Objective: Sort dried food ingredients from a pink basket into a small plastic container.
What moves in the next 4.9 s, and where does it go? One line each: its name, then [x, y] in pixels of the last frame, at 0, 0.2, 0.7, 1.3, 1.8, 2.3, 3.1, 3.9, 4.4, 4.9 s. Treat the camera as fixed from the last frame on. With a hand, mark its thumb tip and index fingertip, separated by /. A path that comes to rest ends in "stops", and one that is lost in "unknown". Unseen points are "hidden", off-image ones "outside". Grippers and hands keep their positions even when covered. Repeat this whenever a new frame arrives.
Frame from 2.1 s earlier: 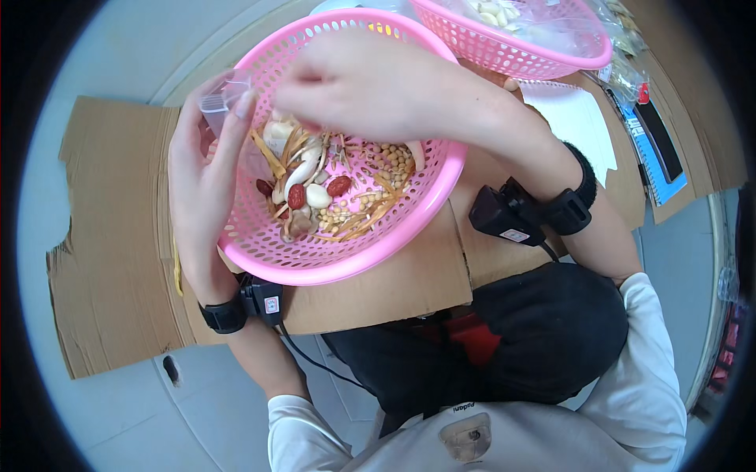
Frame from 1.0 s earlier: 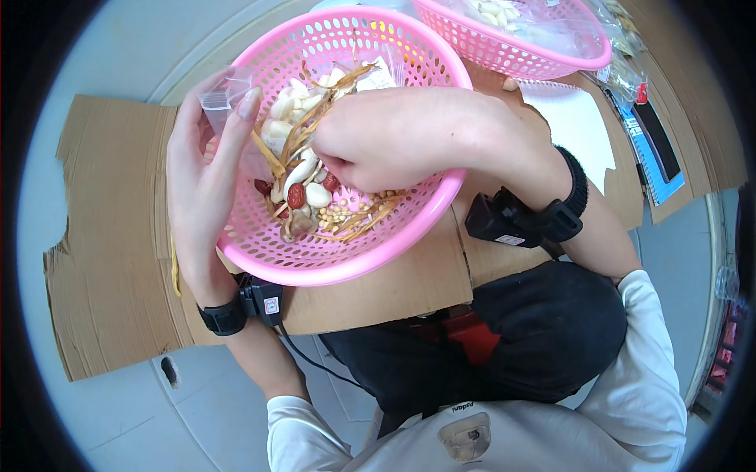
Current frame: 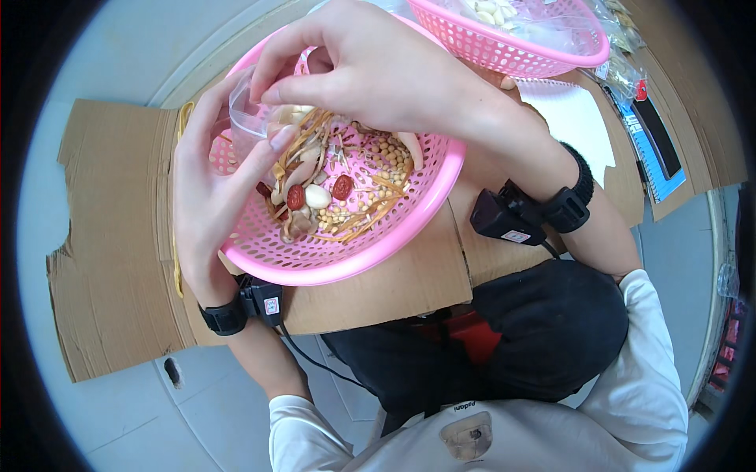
small clear plastic zip bag: [250, 118] [254, 122] [226, 105] [225, 105] [223, 107] [223, 106] [256, 125] hidden hidden [259, 110]
left hand: [285, 132]/[255, 79] [290, 136]/[257, 78] [251, 102]/[235, 73] [250, 98]/[234, 72] [250, 98]/[234, 72] [249, 99]/[233, 73] [295, 137]/[263, 79] [288, 151]/[256, 105] [290, 133]/[260, 85] [287, 128]/[257, 74]
right hand: [280, 94]/[268, 93] [280, 99]/[259, 101] [265, 112]/[285, 116] [334, 176]/[325, 172] [354, 193]/[358, 185] [334, 177]/[352, 174] [276, 90]/[275, 90] [347, 210]/[338, 180] [366, 215]/[356, 186] [380, 146]/[372, 140]

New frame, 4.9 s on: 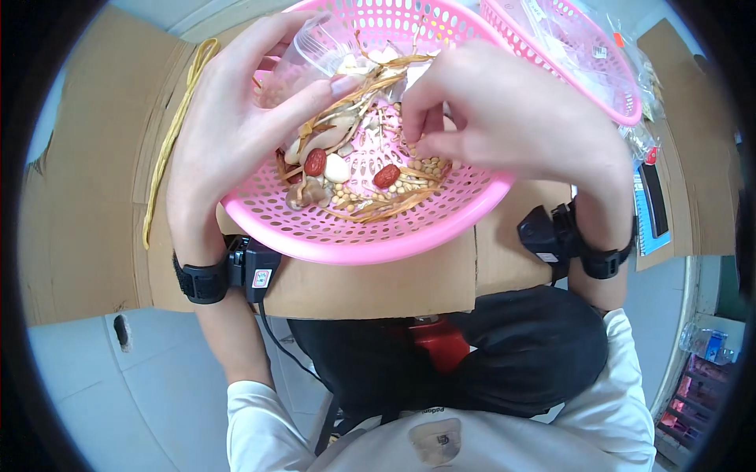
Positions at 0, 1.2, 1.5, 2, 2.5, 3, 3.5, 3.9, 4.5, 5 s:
small clear plastic zip bag: [310, 57] [321, 67] [327, 69] [311, 49] [305, 45] [307, 43] [302, 46] [292, 51] [304, 46] [322, 61]
dried red date: [386, 177] [386, 177] [386, 177] [386, 177] [376, 140] [360, 134] stops
left hand: [336, 85]/[320, 20] [344, 92]/[333, 16] [341, 94]/[332, 21] [328, 72]/[316, 16] [319, 62]/[310, 15] [318, 63]/[310, 13] [317, 65]/[304, 15] [325, 66]/[299, 20] [328, 66]/[313, 18] [347, 92]/[327, 19]
right hand: [427, 136]/[418, 127] [358, 50]/[349, 42] [363, 58]/[353, 48] [369, 26]/[376, 43] [389, 137]/[385, 129] [403, 177]/[404, 172] [388, 140]/[389, 131] [396, 186]/[402, 180] [366, 100]/[379, 107] [364, 41]/[355, 32]

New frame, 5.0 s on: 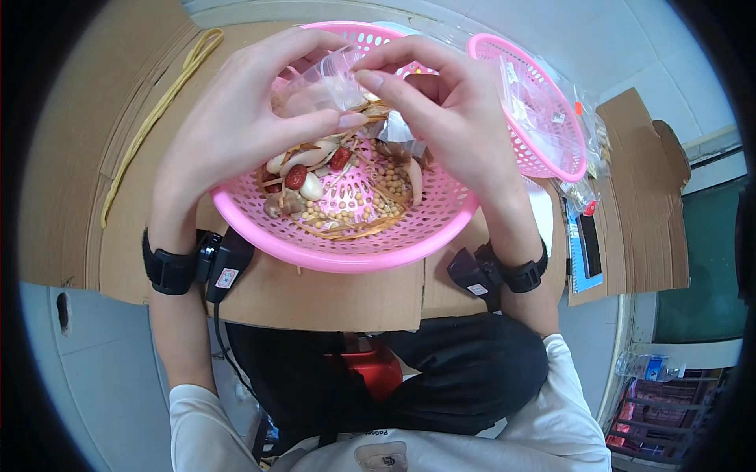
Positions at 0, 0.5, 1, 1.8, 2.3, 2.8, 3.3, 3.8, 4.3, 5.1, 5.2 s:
small clear plastic zip bag: [324, 85] [322, 91] [321, 73] [306, 49] [306, 50] [305, 50] [305, 52] [305, 51] [309, 51] [322, 88] [322, 87]
left hand: [337, 118]/[339, 47] [331, 126]/[347, 52] [336, 101]/[337, 48] [328, 64]/[329, 34] [337, 61]/[318, 40] [336, 63]/[316, 45] [336, 62]/[318, 42] [338, 61]/[320, 41] [337, 62]/[320, 43] [338, 123]/[350, 43] [338, 123]/[349, 43]
right hand: [367, 78]/[360, 67] [360, 91]/[348, 75] [371, 71]/[359, 71] [355, 139]/[350, 136] [366, 187]/[352, 175] [365, 187]/[359, 179] [354, 153]/[352, 145] [363, 179]/[356, 175] [351, 130]/[353, 125] [363, 89]/[354, 74] [363, 90]/[354, 75]

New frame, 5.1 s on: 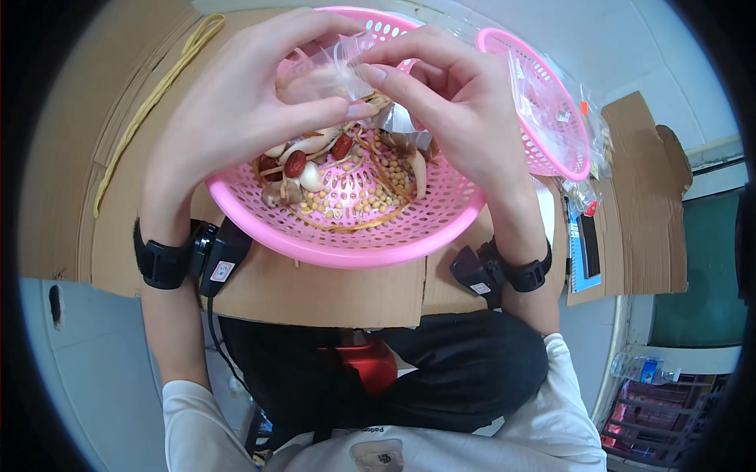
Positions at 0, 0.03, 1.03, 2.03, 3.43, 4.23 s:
small clear plastic zip bag: [328, 73] [329, 73] [319, 42] [318, 42] [325, 80] [314, 48]
left hand: [344, 110]/[359, 29] [343, 110]/[358, 29] [352, 57]/[335, 30] [346, 58]/[336, 32] [327, 112]/[350, 42] [319, 69]/[322, 25]
right hand: [372, 76]/[363, 61] [371, 77]/[362, 61] [377, 154]/[373, 143] [356, 108]/[371, 123] [367, 90]/[356, 73] [355, 98]/[357, 97]

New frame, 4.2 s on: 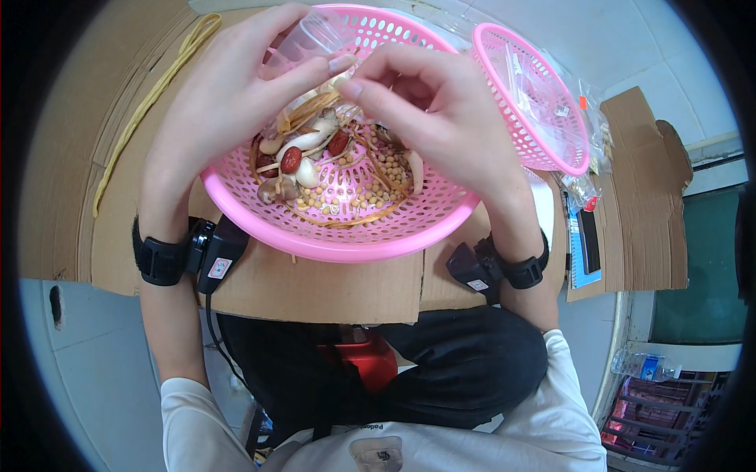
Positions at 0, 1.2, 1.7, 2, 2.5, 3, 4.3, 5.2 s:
small clear plastic zip bag: [307, 45] [309, 44] [311, 45] [309, 43] [311, 55] [321, 75] [315, 45] [318, 49]
left hand: [313, 66]/[316, 22] [343, 61]/[330, 23] [344, 63]/[328, 29] [335, 63]/[326, 24] [318, 82]/[320, 24] [316, 105]/[344, 30] [337, 67]/[332, 23] [344, 78]/[338, 29]
right hand: [348, 94]/[350, 93] [368, 156]/[362, 153] [364, 157]/[363, 149] [359, 88]/[368, 98] [390, 39]/[389, 38] [364, 73]/[352, 53] [360, 156]/[346, 151] [376, 74]/[384, 66]

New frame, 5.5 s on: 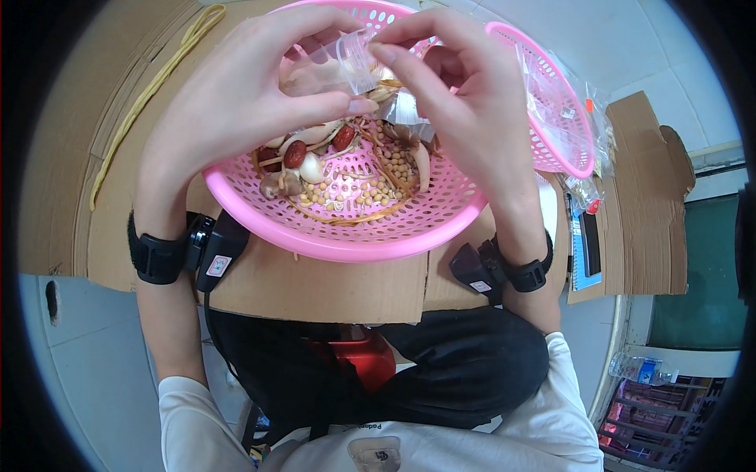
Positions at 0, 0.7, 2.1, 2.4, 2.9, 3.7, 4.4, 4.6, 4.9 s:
small clear plastic zip bag: [334, 67] [326, 41] [325, 47] [326, 48] [327, 45] [329, 67] [326, 47] stops
left hand: [333, 100]/[361, 28] [346, 72]/[346, 20] [347, 74]/[350, 19] [347, 68]/[350, 24] [352, 70]/[355, 24] [346, 93]/[360, 29] [337, 73]/[344, 23] [339, 71]/[340, 25] [351, 76]/[352, 22]
right hand: [387, 59]/[388, 47] [373, 107]/[374, 100] [381, 170]/[381, 157] [383, 169]/[380, 157] [372, 156]/[377, 147] [382, 62]/[371, 46] [357, 123]/[349, 115] [357, 171]/[345, 159] [357, 183]/[337, 172]

